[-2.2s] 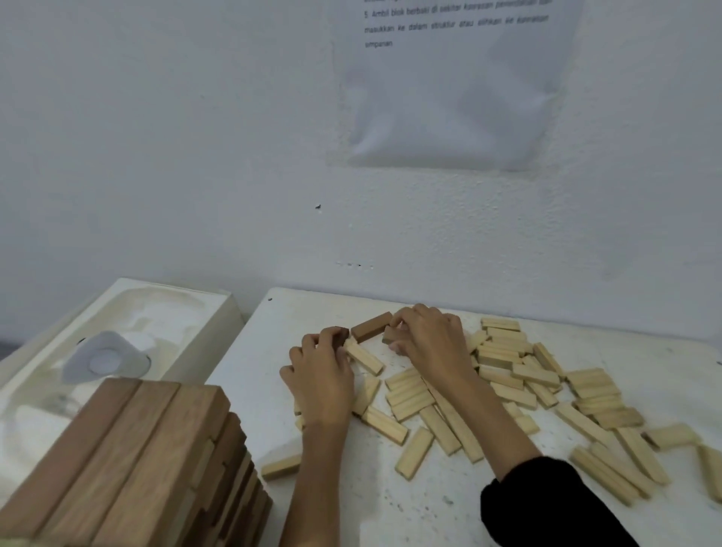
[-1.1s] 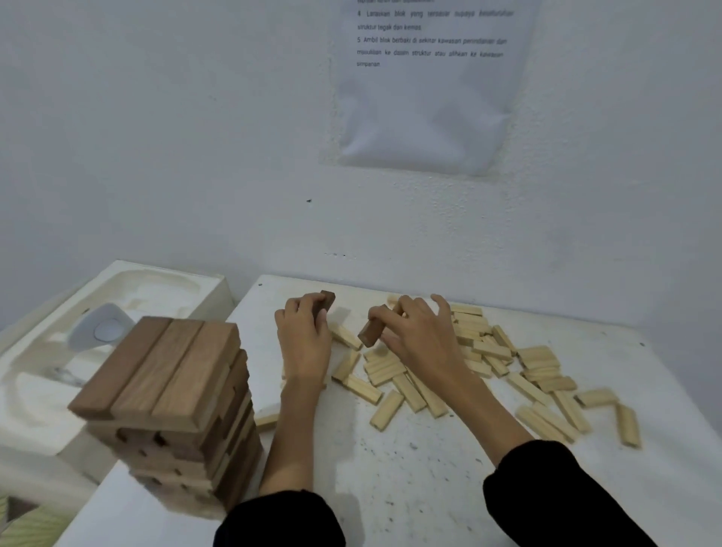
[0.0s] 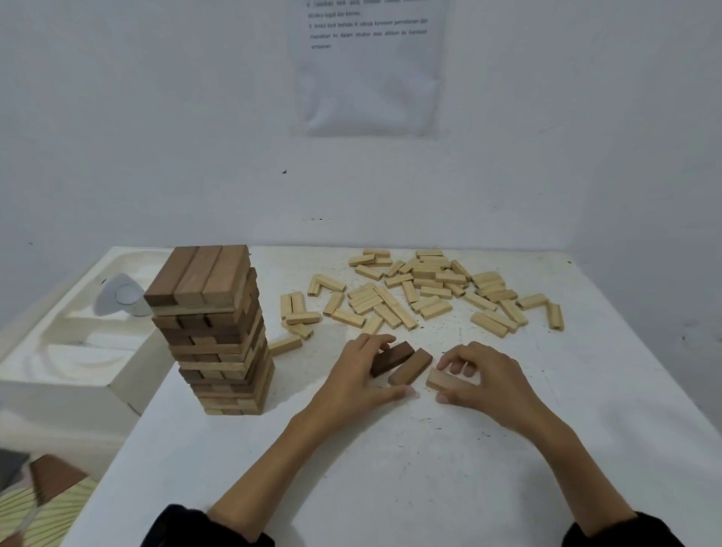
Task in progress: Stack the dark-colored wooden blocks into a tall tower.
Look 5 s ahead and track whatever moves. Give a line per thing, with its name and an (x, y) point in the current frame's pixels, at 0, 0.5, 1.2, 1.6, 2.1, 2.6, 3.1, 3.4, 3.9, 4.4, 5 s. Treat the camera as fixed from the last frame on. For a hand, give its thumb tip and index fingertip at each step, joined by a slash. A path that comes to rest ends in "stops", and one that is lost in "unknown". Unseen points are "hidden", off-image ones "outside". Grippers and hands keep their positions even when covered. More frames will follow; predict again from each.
dark brown wooden block: (391, 358) (406, 350) (407, 346) (407, 346) (408, 350) (413, 332) (411, 249) (331, 207) (312, 324) (322, 324) (343, 336)
medium brown wooden block: (411, 368) (412, 364) (409, 361) (408, 360) (409, 364) (415, 346) (414, 266) (325, 221) (240, 400) hidden hidden
tan brown wooden block: (448, 383) (427, 382) (415, 378) (411, 381) (408, 384) (411, 363) (411, 289) (335, 250) (316, 356) stops
left hand: (414, 384)/(399, 334) (396, 376)/(407, 326) (422, 426)/(379, 332) (417, 410)/(380, 331) (401, 391)/(395, 338) (411, 372)/(399, 319) (397, 304)/(387, 239) (311, 262)/(311, 190) (22, 246)/(65, 241) (315, 407)/(325, 388) (308, 391)/(312, 361)
right hand: (430, 397)/(434, 367) (427, 399)/(425, 348) (431, 414)/(440, 333) (422, 412)/(429, 334) (424, 398)/(421, 344) (432, 385)/(431, 326) (438, 315)/(436, 245) (343, 275)/(351, 197) (324, 262)/(320, 237) (315, 348)/(309, 338) (318, 382)/(313, 328)

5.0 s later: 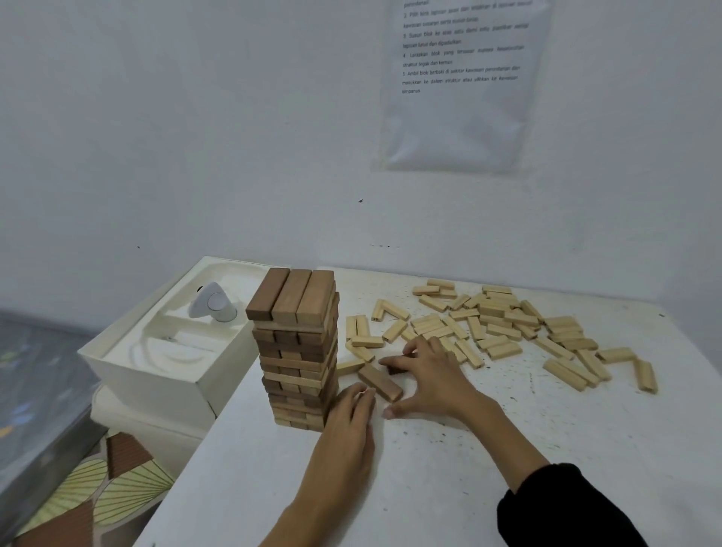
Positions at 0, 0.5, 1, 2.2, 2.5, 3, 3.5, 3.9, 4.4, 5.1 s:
dark brown wooden block: (408, 366) (424, 378) (443, 395) (437, 423) (431, 424) (424, 425) (425, 420) (429, 429) (430, 434) (431, 439)
medium brown wooden block: hidden hidden hidden (425, 389) (428, 388) (424, 389) (425, 387) (432, 398) (427, 400) (428, 407)
tan brown wooden block: (380, 381) (389, 384) (424, 396) (428, 403) (428, 403) (423, 404) (424, 401) (426, 411) (427, 413) (430, 420)
left hand: (371, 416)/(376, 387) (393, 397)/(367, 347) (427, 400)/(416, 361) (433, 418)/(435, 354) (417, 377)/(404, 352) (427, 437)/(387, 372) (441, 443)/(401, 358) (436, 443)/(424, 384) (441, 459)/(394, 374) (437, 458)/(415, 396)
right hand: (380, 409)/(378, 353) (415, 406)/(407, 350) (446, 434)/(419, 357) (458, 367)/(453, 345) (446, 372)/(441, 353) (457, 431)/(454, 371) (437, 442)/(434, 359) (442, 445)/(431, 385) (440, 475)/(447, 377) (443, 456)/(436, 396)

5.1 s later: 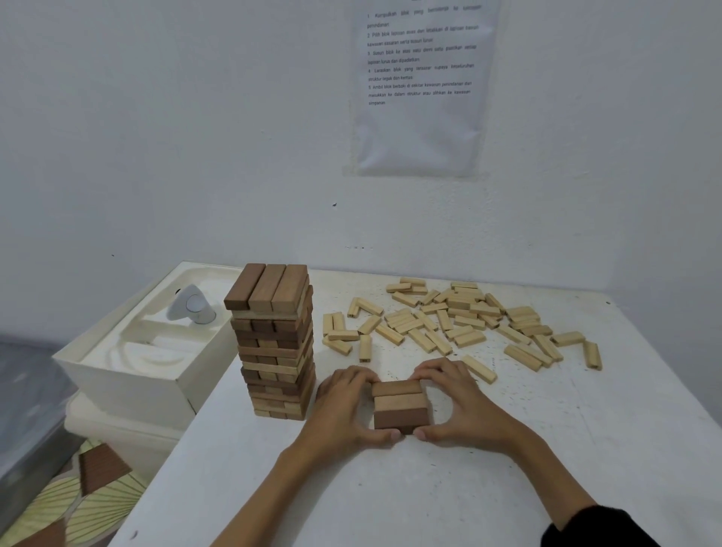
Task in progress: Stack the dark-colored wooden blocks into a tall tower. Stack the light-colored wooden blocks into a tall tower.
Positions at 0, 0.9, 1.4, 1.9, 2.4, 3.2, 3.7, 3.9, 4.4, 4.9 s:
dark brown wooden block: (402, 418) (366, 258) (262, 279) (262, 286) stops
medium brown wooden block: (397, 388) (366, 222) (271, 254) (271, 262) (277, 261) stops
tan brown wooden block: (400, 401) (367, 238) (266, 266) (266, 273) stops
light wooden block: (479, 368) (479, 368) hidden hidden hidden (475, 368) (474, 361) (475, 361) (486, 344) (478, 352)
left hand: (406, 434)/(387, 381) (363, 275)/(351, 220) (255, 292)/(265, 254) (256, 298)/(265, 258) (299, 232)/(303, 192) (445, 358)/(440, 331) (456, 353)/(451, 330) (456, 353)/(450, 327) (446, 352)/(443, 321) (445, 355)/(441, 322)
right hand: (413, 433)/(407, 380) (379, 278)/(384, 211) (270, 293)/(287, 247) (270, 297)/(288, 253) (327, 255)/(340, 210) (465, 375)/(463, 351) (470, 379)/(473, 344) (464, 375)/(475, 339) (455, 344)/(495, 327) (446, 358)/(463, 333)

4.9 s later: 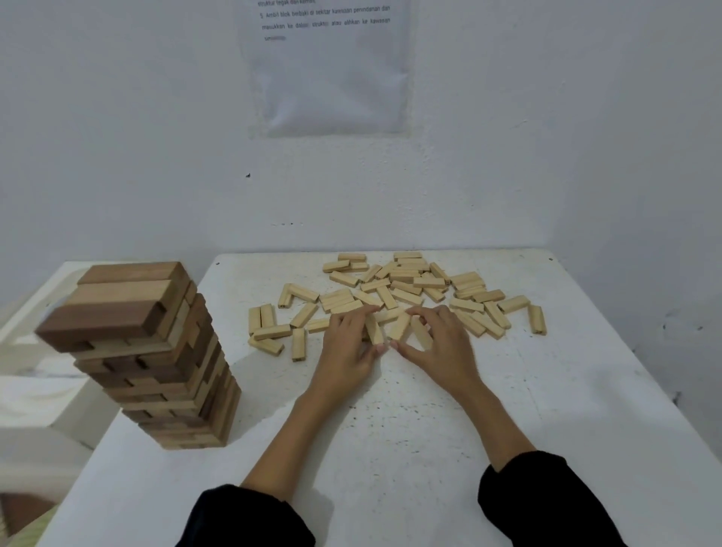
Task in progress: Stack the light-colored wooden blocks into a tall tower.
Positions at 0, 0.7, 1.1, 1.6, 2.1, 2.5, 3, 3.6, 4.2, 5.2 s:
light wooden block: (422, 333) (426, 397) (422, 400) (411, 411) (403, 414) (411, 411) (404, 417) (404, 420) (405, 423) (537, 408)
light wooden block: (399, 327) (388, 416) (388, 416) (388, 416) (388, 416) (390, 415) (389, 417) (390, 420) (389, 423) (521, 406)
light wooden block: (373, 329) (368, 414) (368, 414) (366, 412) (369, 413) (374, 413) (374, 416) (375, 418) (374, 422) (505, 405)
left hand: (387, 341)/(380, 305) (385, 445)/(375, 363) (389, 441)/(377, 363) (387, 443)/(380, 387) (383, 442)/(379, 388) (389, 437)/(382, 383) (390, 441)/(386, 391) (390, 444)/(387, 393) (388, 456)/(386, 384) (531, 430)/(512, 383)
right hand: (389, 344)/(406, 313) (411, 436)/(408, 363) (413, 412)/(403, 377) (395, 444)/(401, 387) (398, 442)/(395, 386) (408, 438)/(396, 382) (398, 443)/(391, 389) (398, 449)/(385, 389) (394, 454)/(383, 387) (535, 432)/(517, 379)

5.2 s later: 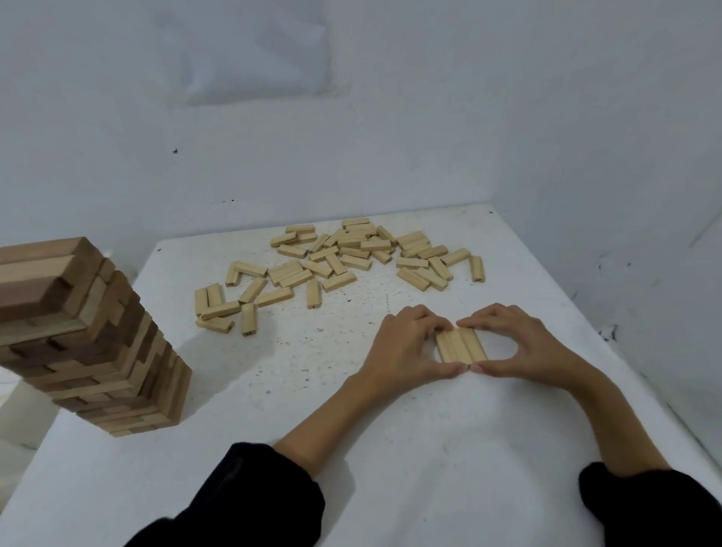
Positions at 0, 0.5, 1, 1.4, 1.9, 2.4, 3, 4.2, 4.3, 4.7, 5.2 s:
light wooden block: (473, 345) (506, 333) stops
light wooden block: (459, 346) (492, 334) stops
light wooden block: (446, 347) (478, 334) stops
light wooden block: (413, 279) (413, 279) (413, 279) (407, 277) (394, 293) (394, 340) (401, 331) (388, 332) (387, 332) (378, 332) (359, 332)
light wooden block: (338, 281) (338, 281) (338, 281) (338, 281) (338, 281) (341, 294) (354, 371) (340, 362) stops
light wooden block: (314, 293) (314, 293) (314, 293) hidden hidden hidden (321, 365) (328, 351) (325, 353) (343, 345) (342, 346)
left hand: (469, 366)/(453, 328) (503, 353)/(484, 317) (412, 299)/(405, 286) (336, 294)/(331, 277) (335, 291)/(332, 274) (337, 294)/(336, 286) (349, 377)/(349, 361) (354, 373)/(346, 325) (351, 375)/(338, 320) (347, 368)/(339, 325) (347, 376)/(313, 311)
right hand: (470, 366)/(455, 322) (495, 356)/(489, 312) (476, 321)/(476, 287) (397, 284)/(405, 265) (390, 291)/(388, 276) (385, 346)/(379, 321) (394, 336)/(388, 319) (382, 340)/(379, 320) (379, 340)/(377, 319) (382, 337)/(381, 319) (383, 352)/(384, 307)

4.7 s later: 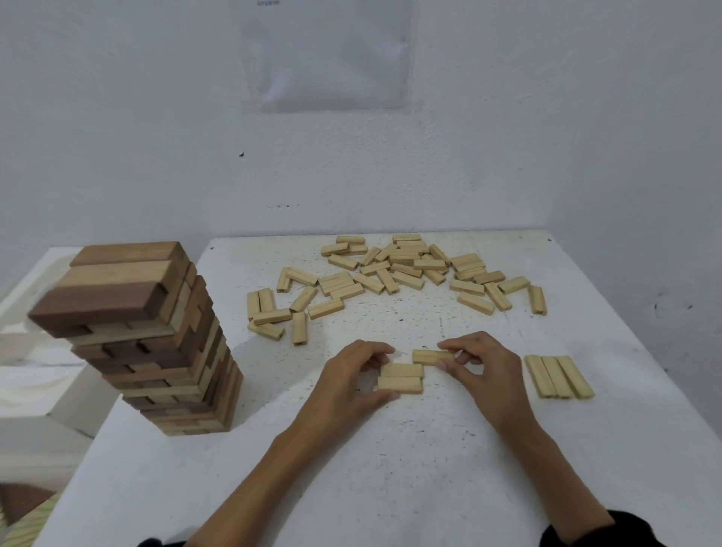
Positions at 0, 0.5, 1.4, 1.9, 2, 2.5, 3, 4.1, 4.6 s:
light wooden block: (433, 358) (418, 357) (408, 359) (408, 356) (409, 357) (408, 362) (409, 366) (563, 354) (557, 357)
light wooden block: (399, 385) (402, 385) (410, 387) (411, 387) (411, 387) (412, 388) (412, 394) (571, 381) (567, 385)
light wooden block: (402, 370) (402, 371) (409, 372) (410, 371) (410, 371) (410, 375) (411, 380) (567, 367) (563, 370)
left hand: (401, 394)/(398, 348) (410, 405)/(369, 329) (425, 427)/(392, 339) (416, 407)/(398, 335) (414, 405)/(399, 337) (406, 396)/(395, 350) (404, 406)/(397, 356) (563, 390)/(541, 347) (563, 399)/(537, 346)
right hand: (436, 363)/(437, 345) (453, 386)/(441, 332) (411, 383)/(427, 359) (430, 409)/(420, 340) (427, 407)/(421, 342) (427, 395)/(419, 347) (425, 407)/(420, 359) (582, 395)/(579, 339) (577, 399)/(572, 342)

